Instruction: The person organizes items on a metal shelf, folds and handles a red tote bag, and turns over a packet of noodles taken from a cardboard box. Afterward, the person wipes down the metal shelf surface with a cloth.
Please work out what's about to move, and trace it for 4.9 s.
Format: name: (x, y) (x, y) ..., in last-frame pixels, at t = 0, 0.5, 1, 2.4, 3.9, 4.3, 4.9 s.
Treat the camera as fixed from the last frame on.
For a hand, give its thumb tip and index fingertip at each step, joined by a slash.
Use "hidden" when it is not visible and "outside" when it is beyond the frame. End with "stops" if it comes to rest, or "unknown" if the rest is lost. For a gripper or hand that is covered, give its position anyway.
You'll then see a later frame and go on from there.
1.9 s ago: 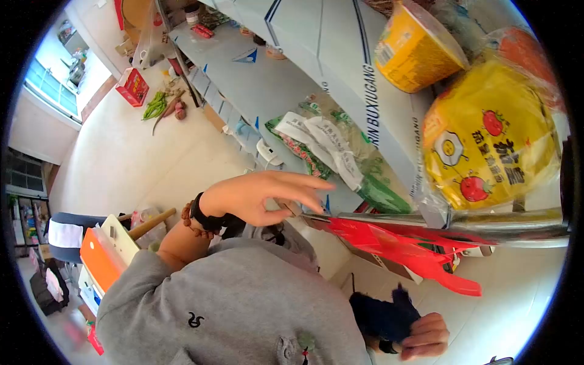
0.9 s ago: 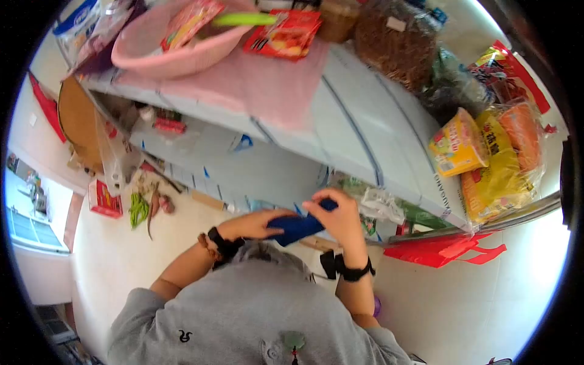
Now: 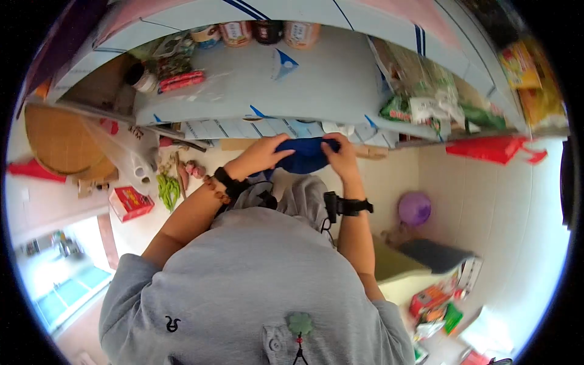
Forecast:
dark blue cloth: (304, 154) (267, 210) (261, 261) (293, 352) hidden hidden hidden
left hand: (292, 152)/(289, 146) (256, 205)/(262, 198) (250, 259)/(251, 252) (271, 336)/(283, 336) (184, 195)/(184, 191) (212, 167)/(212, 159) (219, 171)/(219, 165)
right hand: (324, 144)/(325, 137) (284, 211)/(286, 197) (281, 251)/(284, 248) (294, 356)/(307, 354) (229, 198)/(232, 192) (249, 160)/(251, 158) (247, 131)/(250, 133)

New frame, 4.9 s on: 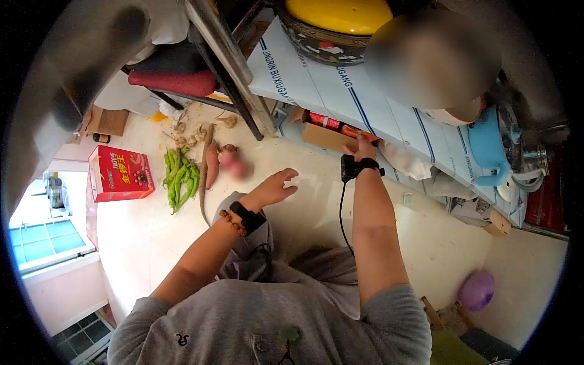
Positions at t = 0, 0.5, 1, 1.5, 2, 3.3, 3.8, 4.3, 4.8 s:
cardboard box of noodle packets: (334, 133) (325, 147) (324, 210) (326, 212) (328, 218) (329, 329) stops
orange and white noodle packet: (358, 133) (358, 133) (358, 133) (358, 133) (358, 133) (344, 216) (353, 216) (361, 220) (341, 220)
left hand: (296, 189)/(296, 176) (291, 182)/(290, 166) (288, 183)/(286, 166) (303, 193)/(306, 174) (309, 189)/(314, 171) (317, 217)/(323, 198) (318, 252)/(328, 231) (305, 260)/(328, 258) (319, 266)/(320, 210)
right hand: (358, 133)/(357, 137) (345, 179)/(346, 177) (343, 236)/(344, 236) (322, 239)/(321, 238) (342, 221)/(355, 217) (373, 227)/(370, 223) (404, 246)/(402, 230) (395, 272)/(402, 235) (385, 258)/(383, 238)

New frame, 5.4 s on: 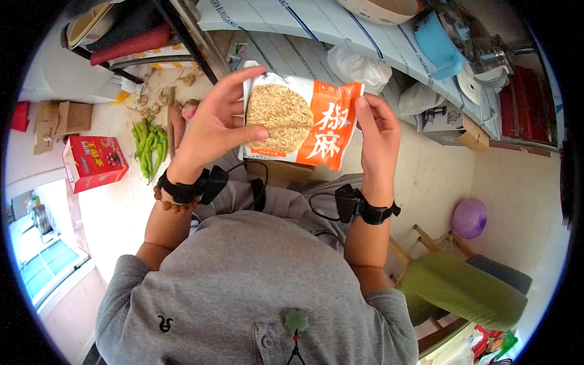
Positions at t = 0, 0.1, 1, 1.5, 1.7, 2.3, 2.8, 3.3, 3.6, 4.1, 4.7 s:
orange and white noodle packet: (301, 120) (301, 122) (313, 114) (327, 113) (321, 100) (283, 78) (318, 94) (313, 99) (313, 100) (310, 102) (306, 102)
left hand: (269, 134)/(264, 69) (270, 139)/(264, 75) (276, 139)/(261, 67) (295, 160)/(295, 79) (306, 141)/(315, 87) (250, 99)/(265, 74) (224, 106)/(234, 84) (242, 130)/(227, 86) (249, 143)/(251, 98) (250, 148)/(252, 91) (241, 149)/(240, 93)
right hand: (359, 100)/(355, 96) (360, 101)/(354, 100) (367, 120)/(360, 102) (354, 119)/(357, 99) (329, 105)/(331, 92) (329, 112)/(335, 83) (370, 117)/(383, 92) (370, 123)/(381, 96) (374, 117)/(376, 92) stops

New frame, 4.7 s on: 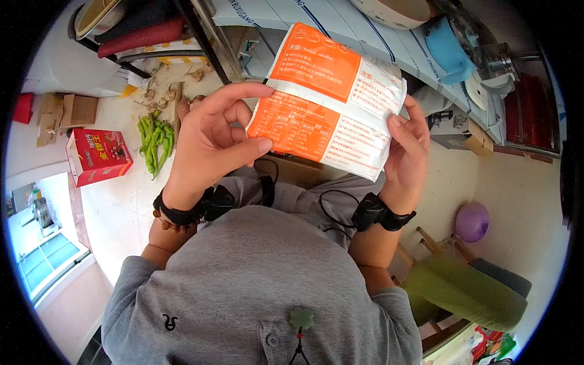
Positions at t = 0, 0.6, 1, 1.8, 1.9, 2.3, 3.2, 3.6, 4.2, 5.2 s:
orange and white noodle packet: (327, 100) (321, 99) (319, 102) (307, 111) (306, 112) (310, 120) (311, 116) (311, 112) (333, 101) (334, 120)
left hand: (266, 144)/(268, 87) (263, 137)/(252, 104) (257, 121)/(256, 86) (256, 118)/(263, 94) (259, 119)/(266, 96) (258, 115)/(262, 106) (258, 110)/(262, 98) (257, 105)/(263, 95) (298, 128)/(286, 83) (286, 106)/(308, 99)
right hand: (392, 117)/(394, 94) (387, 112)/(388, 90) (384, 114)/(380, 92) (355, 134)/(372, 94) (358, 132)/(367, 109) (363, 134)/(367, 121) (370, 132)/(375, 121) (366, 132)/(371, 118) (355, 124)/(366, 105) (378, 131)/(386, 113)

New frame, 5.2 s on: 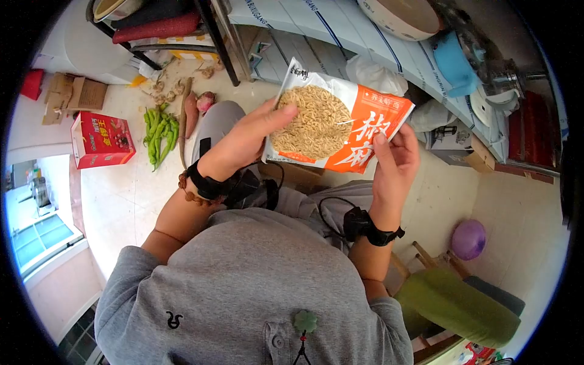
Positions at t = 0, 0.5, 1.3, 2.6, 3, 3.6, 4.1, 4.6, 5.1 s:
orange and white noodle packet: (336, 119) (338, 130) (322, 144) (303, 167) stops
small pink toy: hidden hidden hidden (328, 129) (327, 126) (324, 118) (323, 111) (315, 133) (313, 152)
left hand: (290, 101)/(312, 97) (290, 84)/(306, 98) (312, 116)/(311, 118) (289, 178)/(295, 170) (302, 156)/(305, 144) (321, 134)/(320, 115) (317, 125)/(322, 108) (261, 76)/(261, 72) (258, 75)/(257, 70)
right hand: (378, 133)/(387, 117) (378, 137)/(386, 128) (349, 144)/(347, 132) (313, 160)/(313, 154) (316, 130)/(327, 124) (322, 114)/(325, 120) (320, 117)/(323, 109) (307, 134)/(313, 133) (338, 137)/(338, 138)

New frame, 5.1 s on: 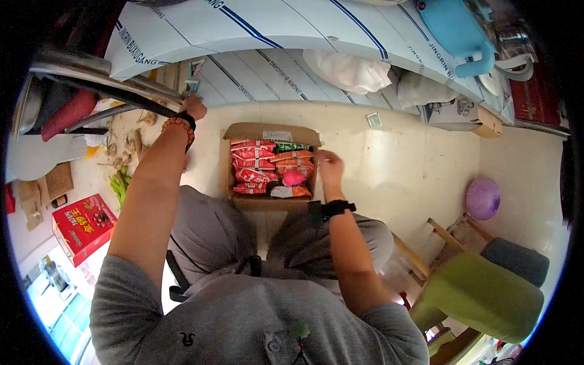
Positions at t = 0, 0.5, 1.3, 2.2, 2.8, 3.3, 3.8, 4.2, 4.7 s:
green and white sachet: (374, 120) (374, 119) (379, 104) (319, 132) (314, 135) (318, 128) (338, 143) (337, 153) (327, 145)
light blue sachet: (192, 87) (192, 87) (192, 87) (212, 95) (244, 98) (301, 107) (333, 137) (330, 146) hidden
small green and pink sachet: (196, 68) (196, 68) (196, 68) (196, 68) (196, 68) (196, 68) (196, 68) (193, 68) (323, 110)
left hand: (200, 106)/(198, 99) (196, 110)/(191, 111) (201, 111)/(201, 104) (208, 98)/(201, 95) (211, 106)/(206, 106) (296, 118)/(296, 115) (232, 72)/(226, 57) (204, 81)/(199, 67) (306, 140)/(317, 119)
right hand: (318, 153)/(318, 153) (363, 130)/(369, 122) (389, 111)/(382, 108) (323, 141)/(335, 125) (316, 146)/(325, 129) (330, 127)/(327, 120) (348, 140)/(346, 136) (347, 149)/(347, 146) (334, 140)/(331, 134)

